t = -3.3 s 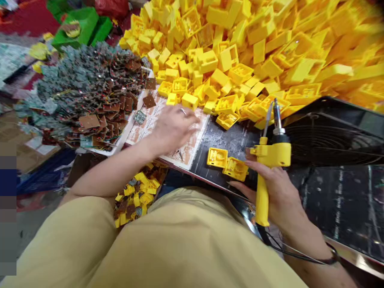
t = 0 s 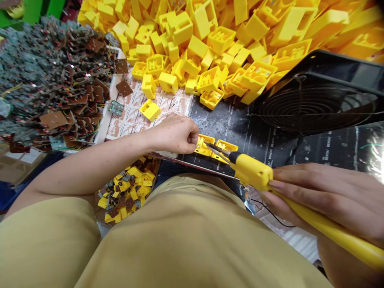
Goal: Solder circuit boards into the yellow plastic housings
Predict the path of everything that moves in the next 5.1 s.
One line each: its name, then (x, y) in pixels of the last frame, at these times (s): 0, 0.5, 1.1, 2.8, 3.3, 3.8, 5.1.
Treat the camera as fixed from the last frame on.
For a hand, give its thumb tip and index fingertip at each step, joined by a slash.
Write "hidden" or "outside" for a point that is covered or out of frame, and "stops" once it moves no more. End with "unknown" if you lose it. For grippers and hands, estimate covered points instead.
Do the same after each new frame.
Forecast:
yellow soldering gun: (253, 173) (244, 175) (253, 163) hidden (256, 174) (254, 173) hidden
small green and brown circuit board: hidden hidden hidden (183, 148) (184, 159) stops
left hand: (189, 145)/(190, 147) (190, 144)/(190, 147) (192, 138)/(192, 140) (191, 134)/(191, 137) (192, 145)/(192, 148) (192, 144)/(192, 147) (198, 146)/(197, 140)
right hand: (255, 188)/(271, 194) (252, 188)/(260, 191) (259, 178)/(266, 163) unknown

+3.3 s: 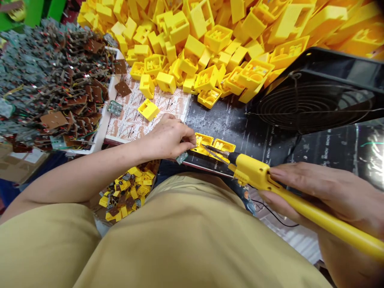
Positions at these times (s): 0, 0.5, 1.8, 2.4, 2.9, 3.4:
yellow soldering gun: (252, 173) (250, 171) hidden (251, 139) (238, 118) (232, 104)
yellow plastic housing: (203, 144) (203, 144) (203, 145) (181, 141) stops
yellow plastic housing: (223, 150) (223, 150) (223, 150) (219, 153) (203, 144) (200, 147)
small green and brown circuit board: (182, 158) (182, 158) (181, 158) (172, 156) stops
small green and brown circuit board: hidden hidden hidden hidden (146, 112) (200, 136)
left hand: (190, 145)/(190, 147) (190, 143)/(190, 146) (196, 145)/(196, 139) (128, 110)/(119, 109) (151, 112)/(153, 107) (189, 115)/(199, 102)

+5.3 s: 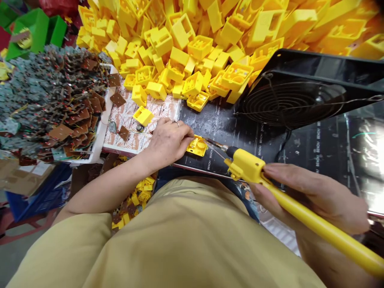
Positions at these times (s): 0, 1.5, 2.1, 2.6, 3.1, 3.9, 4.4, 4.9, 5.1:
yellow soldering gun: hidden hidden (229, 172) (256, 165) (248, 140) (251, 119) (223, 95) (198, 100) (209, 101)
yellow plastic housing: (197, 146) (192, 153) stops
yellow plastic housing: (143, 116) (143, 116) (143, 116) (143, 116) (149, 118) (208, 123) (210, 123) (191, 127) (194, 136)
brown circuit board: (124, 133) (124, 133) (124, 133) (124, 133) (124, 133) (124, 133) (124, 133) (154, 108) (177, 116)
left hand: (189, 137)/(190, 139) (188, 144)/(186, 148) (186, 145)/(185, 149) (185, 145)/(184, 149) (161, 116)/(158, 112) (203, 109)/(189, 120) (147, 122)/(145, 124) (147, 107)/(144, 107) (170, 115)/(174, 113)

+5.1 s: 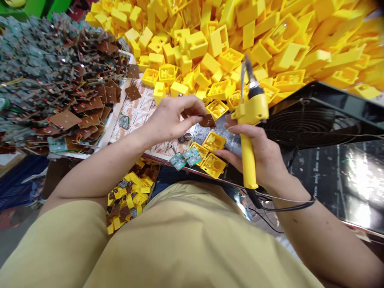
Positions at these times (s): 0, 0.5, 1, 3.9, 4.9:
yellow soldering gun: (251, 112) (256, 107) (244, 114) (273, 168) (281, 160)
brown circuit board: (208, 121) (215, 130) (206, 132) hidden hidden
left hand: (201, 119)/(205, 117) (185, 113)/(187, 109) (213, 112)/(214, 117) (205, 140)/(200, 142) (203, 139)/(201, 143)
right hand: (215, 151)/(226, 130) (216, 136)/(234, 123) (209, 143)/(225, 132) (272, 182)/(282, 170) (276, 182)/(283, 168)

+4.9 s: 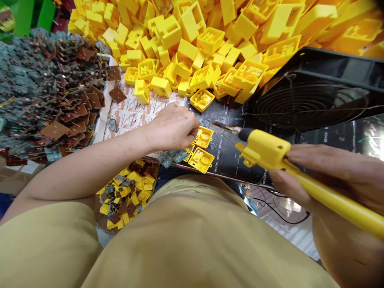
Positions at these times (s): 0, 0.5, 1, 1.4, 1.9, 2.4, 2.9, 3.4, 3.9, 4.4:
yellow soldering gun: (265, 150) (274, 128) (284, 100) (188, 89) (208, 95) (255, 120) (201, 93) (222, 97) (266, 153) (228, 154)
yellow plastic housing: (203, 137) (203, 137) (203, 137) (203, 137) (204, 149) (211, 151) stops
yellow plastic housing: (202, 100) (200, 103) (193, 117) (188, 119) (195, 128) (195, 128) (196, 128) (202, 129) stops
brown circuit board: hidden hidden (157, 130) (157, 133) (158, 147) hidden hidden hidden hidden hidden
left hand: (188, 134)/(187, 139) (198, 112)/(192, 110) (162, 99)/(159, 103) (155, 130)/(152, 130) (168, 146)/(172, 143) (165, 141)/(168, 143) (186, 123)/(188, 123) (188, 126)/(189, 127) (188, 129)/(191, 130) (187, 130)/(189, 132)

